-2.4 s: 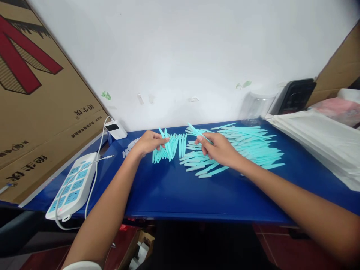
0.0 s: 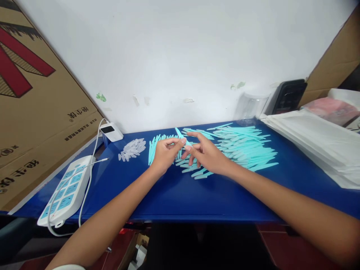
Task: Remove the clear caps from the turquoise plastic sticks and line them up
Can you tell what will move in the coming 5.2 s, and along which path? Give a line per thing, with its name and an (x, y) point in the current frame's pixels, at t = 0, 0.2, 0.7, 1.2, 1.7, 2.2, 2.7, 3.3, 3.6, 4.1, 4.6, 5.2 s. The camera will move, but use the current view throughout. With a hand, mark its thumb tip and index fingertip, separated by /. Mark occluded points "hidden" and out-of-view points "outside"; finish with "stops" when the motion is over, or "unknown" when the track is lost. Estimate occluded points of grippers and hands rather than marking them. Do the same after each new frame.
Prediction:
turquoise plastic stick: (184, 140) (174, 139) hidden hidden hidden hidden hidden hidden hidden hidden hidden hidden
bunch of turquoise plastic sticks: hidden hidden (193, 147) (195, 148) (191, 149) (191, 146) (190, 141) (194, 133) (193, 129) (184, 137) (195, 130) (195, 130)
left hand: (187, 139)/(185, 146) (170, 134)/(168, 142) (156, 145)/(155, 151) (176, 139)/(172, 147) (187, 146)/(177, 156) (182, 142)/(172, 151) (174, 134)/(164, 146) (163, 137)/(158, 143) (179, 139)/(177, 144) (181, 138)/(180, 142) (138, 142)/(134, 143) (155, 151)/(148, 152)
right hand: (184, 145)/(185, 134) (188, 146)/(188, 141) (198, 170)/(200, 160) (195, 156)/(204, 156) (189, 154)/(196, 156) (195, 144)/(203, 151) (197, 139)/(202, 146) (201, 133)/(202, 137) (197, 133)/(199, 134) (192, 139)/(196, 141) (200, 134)/(202, 134) (201, 133)/(202, 134)

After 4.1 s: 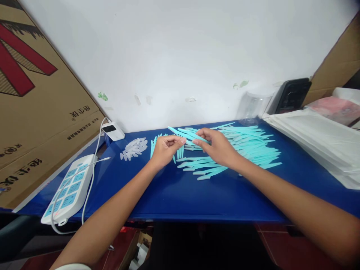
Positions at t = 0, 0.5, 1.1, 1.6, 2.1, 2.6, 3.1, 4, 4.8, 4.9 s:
bunch of turquoise plastic sticks: (187, 137) (197, 130) (197, 130) (197, 129) (197, 130) (198, 129) (193, 129) (184, 141) (156, 147) (156, 147)
left hand: (184, 138)/(182, 142) (140, 142)/(136, 143) (157, 150)/(150, 151) (157, 136)/(154, 137) (163, 141)/(158, 142) (148, 136)/(145, 140) (186, 137)/(187, 139) (185, 137)/(195, 141) (158, 138)/(154, 144) (159, 139)/(154, 145)
right hand: (194, 138)/(198, 141) (202, 133)/(205, 134) (203, 133)/(205, 133) (202, 133)/(204, 133) (203, 133)/(204, 133) (203, 133)/(205, 133) (194, 133)/(197, 136) (181, 150)/(187, 158) (198, 138)/(202, 149) (198, 138)/(203, 149)

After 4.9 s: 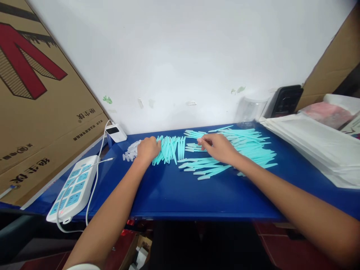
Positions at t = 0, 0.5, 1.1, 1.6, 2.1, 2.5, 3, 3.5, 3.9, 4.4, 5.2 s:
bunch of turquoise plastic sticks: (194, 148) (194, 148) (199, 148) (196, 139) (191, 145) (191, 145) (192, 145) (192, 145) (190, 142) (191, 147) (192, 148)
left hand: (161, 141)/(156, 146) (159, 141)/(153, 152) (162, 137)/(155, 141) (183, 139)/(181, 148) (181, 136)/(174, 151) (179, 134)/(172, 148) (182, 134)/(177, 150) (183, 136)/(175, 149) (177, 132)/(169, 145) (181, 138)/(170, 149) (181, 135)/(167, 146)
right hand: (199, 140)/(203, 150) (203, 143)/(206, 145) (206, 151)/(209, 151) (201, 144)/(208, 147) (194, 146)/(202, 155) (193, 148)/(203, 155) (192, 148)/(204, 155) (190, 150)/(199, 158) (192, 147)/(202, 154) (194, 152)/(205, 157) (195, 149)/(206, 156)

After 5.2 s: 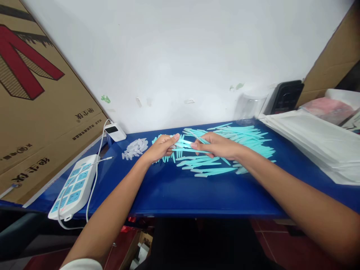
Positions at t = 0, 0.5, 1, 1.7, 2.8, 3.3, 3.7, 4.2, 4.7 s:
bunch of turquoise plastic sticks: (188, 146) (205, 129) (201, 129) (186, 138) hidden hidden hidden hidden hidden
turquoise plastic stick: hidden hidden hidden hidden (198, 138) (188, 140) (200, 127) (189, 133) (166, 142)
left hand: (178, 133)/(165, 144) (144, 139)/(136, 146) (144, 131)/(139, 133) (188, 134)/(197, 142) (177, 135)/(175, 139) (181, 135)/(175, 147) (140, 127)/(138, 134) (172, 131)/(171, 137) (167, 136)/(160, 142)
right hand: (192, 146)/(203, 153) (201, 128)/(208, 138) (199, 128)/(208, 140) (186, 139)/(195, 157) (193, 147)/(194, 138) (191, 144)/(197, 152) (202, 132)/(204, 140) (194, 138)/(198, 145) (193, 144)/(196, 145)

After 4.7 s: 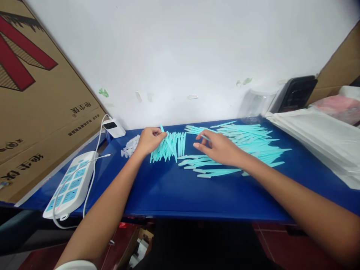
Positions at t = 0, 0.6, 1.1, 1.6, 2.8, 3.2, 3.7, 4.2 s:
turquoise plastic stick: (205, 137) (193, 145) (204, 129) (199, 138) hidden hidden hidden hidden
left hand: (168, 134)/(161, 140) (192, 144)/(188, 148) (134, 132)/(130, 136) (175, 138)/(164, 145) (186, 142)/(181, 152) (184, 135)/(181, 148) (162, 121)/(161, 140) (176, 133)/(171, 147)
right hand: (196, 144)/(198, 144) (193, 146)/(200, 153) (202, 130)/(209, 140) (197, 137)/(196, 140) (200, 149)/(210, 151) (194, 146)/(203, 154) (199, 138)/(203, 147) (196, 137)/(208, 148)

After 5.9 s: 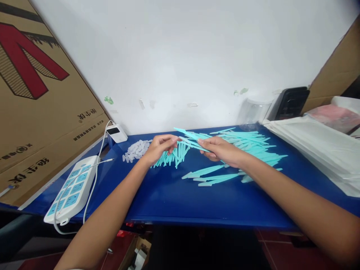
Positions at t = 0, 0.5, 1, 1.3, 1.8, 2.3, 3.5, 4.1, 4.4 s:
bunch of turquoise plastic sticks: (192, 140) (194, 138) (197, 144) (198, 148) (197, 142) (198, 130) hidden (172, 137) (160, 141)
left hand: (177, 138)/(180, 142) (160, 128)/(162, 134) (152, 131)/(152, 131) (188, 145)/(190, 142) (143, 130)/(143, 134) (174, 135)/(175, 138) unknown
right hand: (196, 140)/(203, 154) (198, 139)/(205, 151) (196, 142)/(211, 151) (192, 151)/(200, 157) (199, 140)/(212, 148) (201, 133)/(202, 144) (196, 143)/(196, 151) (196, 143)/(198, 153) (197, 145)/(198, 154)

